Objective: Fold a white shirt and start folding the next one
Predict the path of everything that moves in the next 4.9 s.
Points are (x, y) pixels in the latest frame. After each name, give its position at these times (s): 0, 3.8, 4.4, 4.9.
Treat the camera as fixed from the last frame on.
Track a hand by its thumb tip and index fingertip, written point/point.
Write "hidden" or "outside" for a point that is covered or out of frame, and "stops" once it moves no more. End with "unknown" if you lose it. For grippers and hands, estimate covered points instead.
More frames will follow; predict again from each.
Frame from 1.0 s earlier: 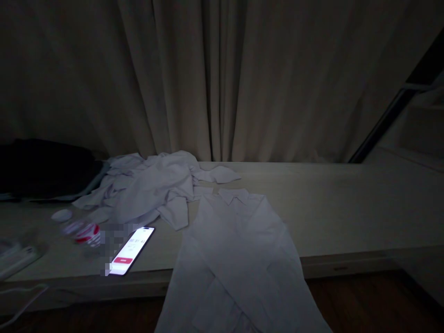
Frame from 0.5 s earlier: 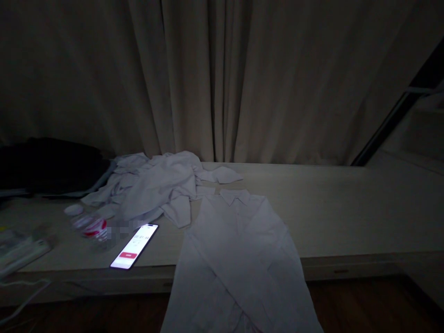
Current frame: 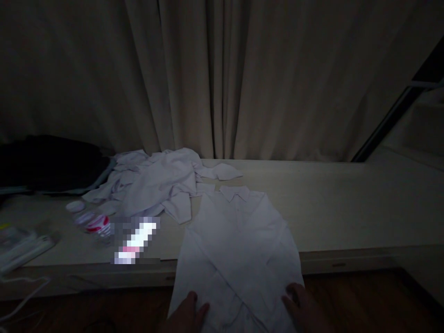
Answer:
white collared button-up shirt: (238, 259) (238, 230) stops
left hand: (202, 305)/(198, 303) (210, 195)/(206, 193) (204, 193)/(202, 196) (203, 193)/(201, 196)
right hand: (288, 296)/(287, 293) (279, 225)/(281, 228) (265, 194)/(266, 197) (265, 194)/(266, 196)

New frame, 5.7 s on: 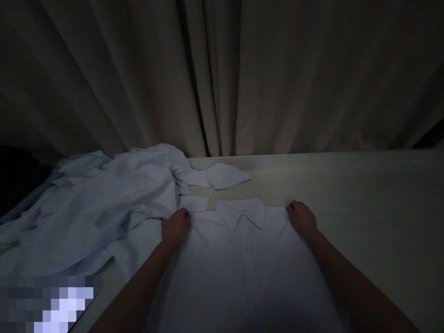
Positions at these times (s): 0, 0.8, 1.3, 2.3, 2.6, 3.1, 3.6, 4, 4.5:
left hand: (189, 215)/(189, 217) (218, 212)/(217, 213) (217, 207)/(216, 209) (222, 217)/(222, 213) (223, 218)/(221, 209) (223, 218)/(222, 207) (223, 218)/(221, 208) (221, 220)/(215, 209) (218, 224)/(211, 211)
right hand: (289, 207)/(289, 209) (268, 207)/(268, 207) (268, 208)/(267, 209) (264, 208)/(262, 209) (261, 212)/(260, 206) (261, 212)/(260, 205) (263, 212)/(262, 208) stops

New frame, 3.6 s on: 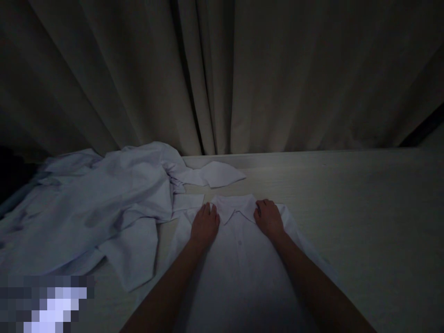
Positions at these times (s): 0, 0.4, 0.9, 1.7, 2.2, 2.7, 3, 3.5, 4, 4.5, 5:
left hand: (218, 215)/(216, 206) (216, 217)/(210, 207) (213, 222)/(206, 209) (182, 209)/(183, 209) (191, 209)/(188, 207) (207, 220)/(196, 208) (212, 220)/(199, 206) (222, 230)/(209, 211) (229, 244)/(216, 218) (234, 243)/(221, 220) (254, 277)/(247, 250)
right hand: (257, 209)/(257, 205) (258, 210)/(257, 205) (259, 210)/(257, 206) (259, 211)/(257, 207) (257, 209)/(256, 205) (266, 213)/(270, 203) (261, 214)/(267, 201) (253, 217)/(260, 202) (248, 227)/(255, 208) (236, 246)/(237, 222) (236, 213)/(235, 211)

